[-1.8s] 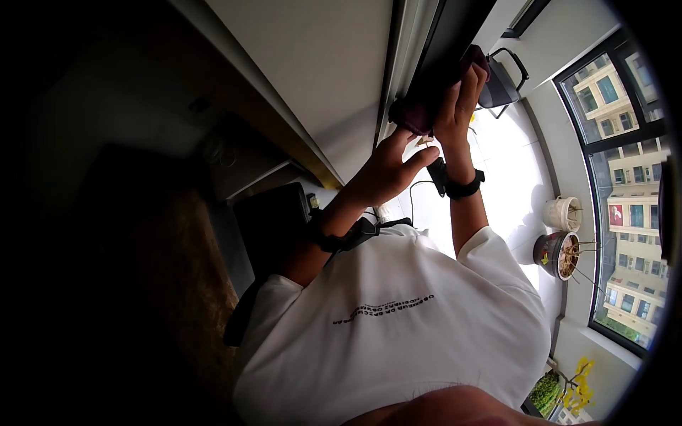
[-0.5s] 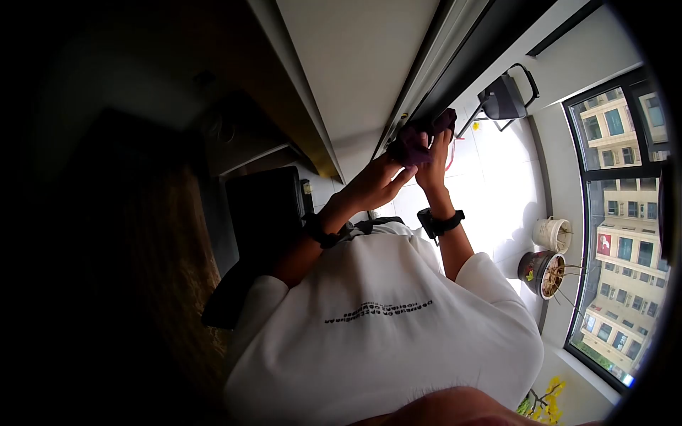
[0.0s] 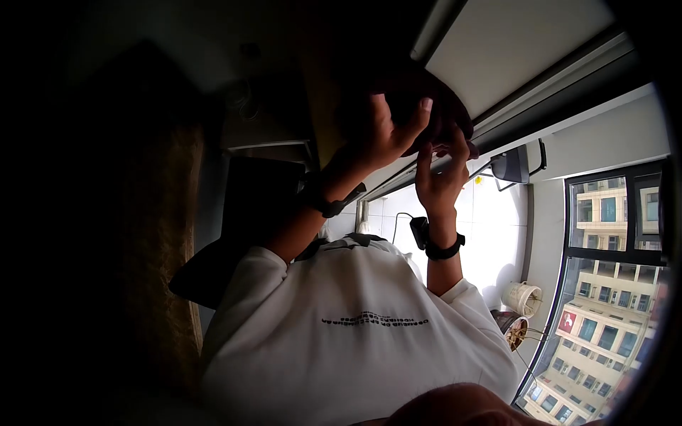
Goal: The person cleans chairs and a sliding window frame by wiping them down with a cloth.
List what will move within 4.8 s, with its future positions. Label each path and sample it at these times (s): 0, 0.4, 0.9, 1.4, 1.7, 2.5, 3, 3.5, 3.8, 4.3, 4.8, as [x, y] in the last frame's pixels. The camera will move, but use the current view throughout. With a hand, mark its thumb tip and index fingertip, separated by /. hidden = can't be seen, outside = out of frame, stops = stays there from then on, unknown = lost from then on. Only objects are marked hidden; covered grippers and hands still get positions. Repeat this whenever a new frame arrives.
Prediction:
dark purple cloth: [426, 106] [401, 152] [376, 170] [372, 202] [409, 211] [465, 180] [474, 193] [497, 166] [474, 162] [485, 239] [446, 340]
left hand: [428, 106]/[407, 65] [387, 149]/[367, 113] [363, 154]/[353, 138] [379, 175]/[375, 174] [418, 192]/[415, 191] [475, 178]/[493, 168] [492, 199]/[500, 162] [507, 128]/[528, 109] [516, 147]/[531, 125] [494, 226]/[511, 209] [467, 337]/[463, 331]
right hand: [425, 144]/[450, 125] [401, 159]/[415, 141] [380, 185]/[398, 174] [452, 181]/[476, 179] [455, 161]/[469, 145] [480, 185]/[476, 166] [488, 203]/[486, 197] [503, 162]/[496, 158] [485, 161]/[479, 164] [491, 242]/[492, 251] [459, 341]/[464, 362]

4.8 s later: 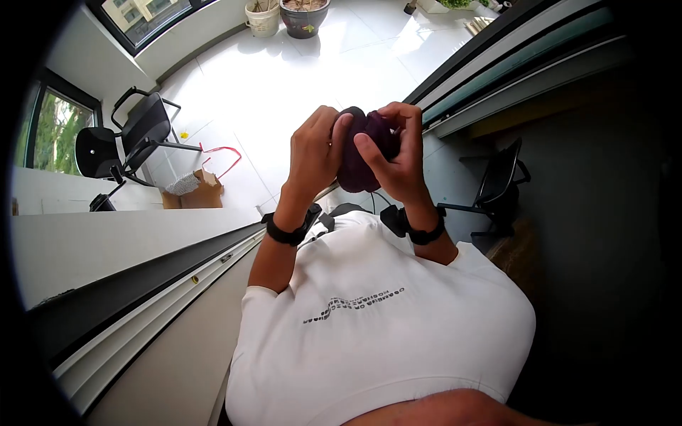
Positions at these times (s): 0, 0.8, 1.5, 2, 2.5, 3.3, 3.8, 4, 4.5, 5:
dark purple cloth: [362, 149] [406, 109] [371, 142] [387, 125] [383, 134] [365, 147] [394, 122] [397, 124] [362, 171] [436, 194]
sliding glass door: [511, 72] [511, 72] [467, 74] [462, 86] [444, 101] [430, 109] [432, 117] [434, 121] [470, 89] [471, 37]
left hand: [344, 117]/[340, 124] [433, 53]/[437, 50] [392, 106]/[399, 105] [406, 78]/[414, 87] [388, 93]/[397, 95] [384, 116]/[384, 133] [399, 86]/[411, 101] [399, 83]/[411, 97] [377, 144]/[364, 148] [450, 184]/[441, 176]
right hand: [358, 139]/[381, 111] [459, 138]/[459, 133] [437, 117]/[457, 98] [436, 122]/[445, 108] [425, 132]/[429, 117] [411, 151]/[430, 119] [454, 111]/[452, 109] [456, 110]/[459, 111] [443, 113]/[446, 111] [426, 113]/[421, 108]

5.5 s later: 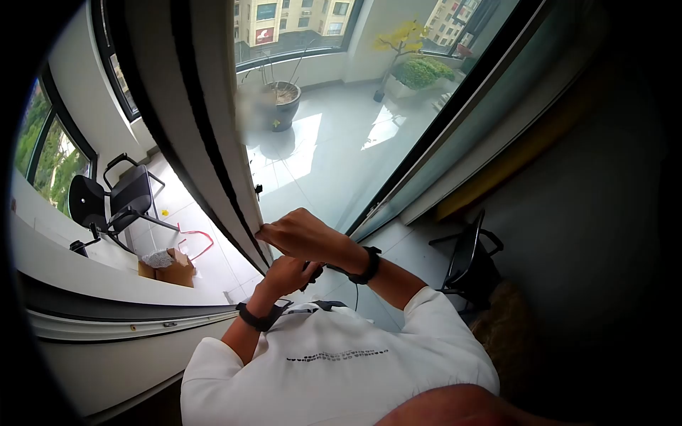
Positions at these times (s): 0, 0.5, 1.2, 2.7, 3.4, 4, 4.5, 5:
dark purple cloth: [313, 274] [239, 278] [178, 281] [294, 251] [366, 149] [375, 189] [431, 155] [477, 149]
sliding glass door: [336, 133] [248, 169] [220, 204] [234, 175] stops
left hand: [317, 263]/[312, 262] [241, 281]/[233, 277] [156, 288]/[153, 281] [300, 277]/[304, 279] [102, 259]/[65, 252] [110, 263]/[69, 257] [305, 214]/[266, 199] [460, 181]/[463, 167]
right hand: [269, 239]/[265, 231] [255, 212]/[260, 181] [237, 191]/[247, 151] [279, 286]/[271, 245] [326, 182]/[358, 125] [361, 202]/[381, 175] [414, 168]/[442, 147] [467, 159]/[483, 146]

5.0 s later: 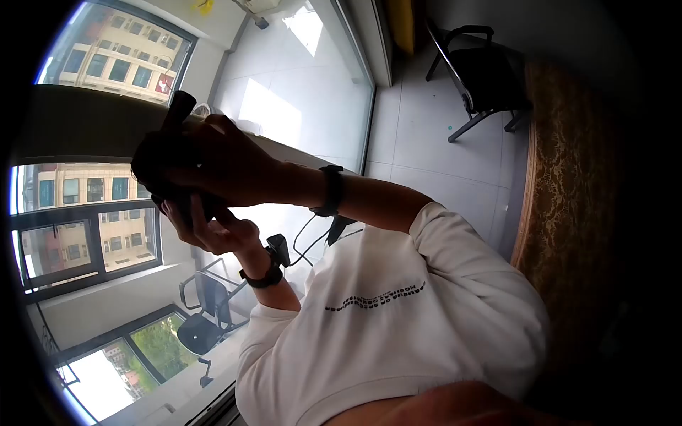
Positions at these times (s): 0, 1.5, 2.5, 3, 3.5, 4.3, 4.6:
dark purple cloth: [165, 170] outside outside outside outside [235, 9] outside
left hand: [209, 203]/[192, 189] [150, 155]/[137, 168] [151, 130]/[129, 138] [159, 141]/[132, 146] [156, 135]/[129, 138] unknown
right hand: [181, 185]/[158, 168] outside outside outside outside [251, 22]/[220, 4] outside

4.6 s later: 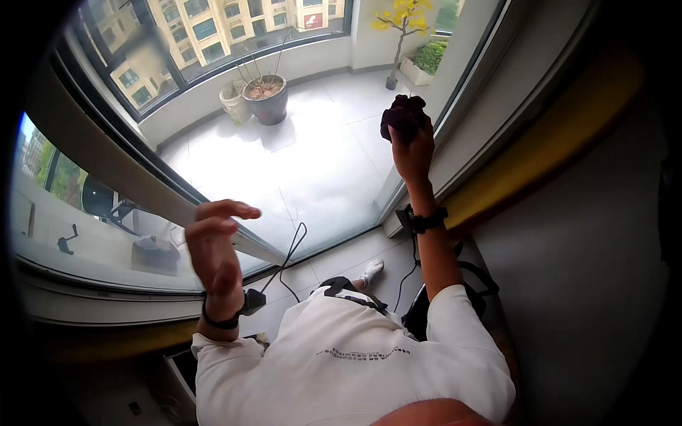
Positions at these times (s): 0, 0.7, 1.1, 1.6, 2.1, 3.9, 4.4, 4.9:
dark purple cloth: [404, 117] [194, 212] [307, 167] [392, 139] [230, 171] [410, 147] [247, 226] [308, 145]
left hand: [241, 297]/[232, 242] [183, 203]/[166, 206] [288, 153]/[283, 131] [166, 195]/[143, 194] [145, 204]/[135, 198] [157, 209]/[160, 202] [191, 236]/[188, 236] [301, 182]/[287, 166]
right hand: [386, 125]/[391, 112] [265, 190]/[268, 193] [309, 172]/[310, 181] [415, 132]/[402, 113] [229, 212]/[211, 185] [415, 137]/[414, 128] [251, 224]/[253, 211] [319, 153]/[340, 130]

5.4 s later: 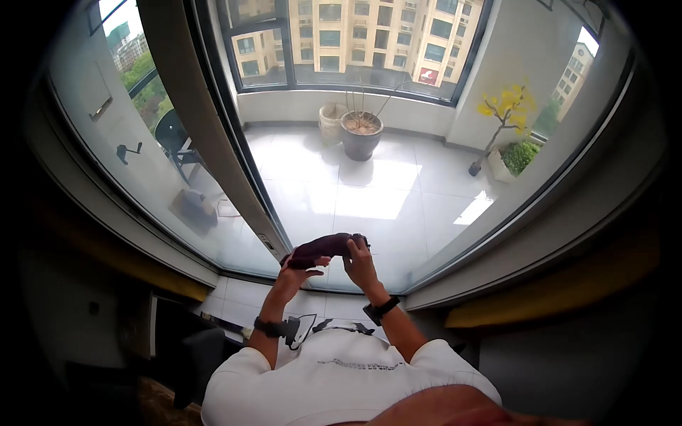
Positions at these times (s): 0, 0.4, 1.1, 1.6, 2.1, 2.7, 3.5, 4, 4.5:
dark purple cloth: [325, 248] [272, 188] [347, 163] [521, 182] [552, 183] [463, 186] [442, 186] [415, 248] [476, 285]
left hand: [307, 256]/[316, 245] [276, 192]/[269, 179] [318, 177]/[305, 171] [233, 128]/[221, 109] [210, 122]/[192, 109] [228, 139]/[193, 127] [236, 158]/[203, 146] [349, 243]/[350, 234] [452, 298]/[460, 296]
right hand: [347, 252]/[346, 239] [315, 226]/[314, 201] [370, 200]/[417, 162] [528, 173]/[559, 161] [549, 183]/[565, 167] [481, 174]/[513, 150] [431, 187]/[469, 168] [410, 258]/[428, 242] [466, 294]/[492, 286]

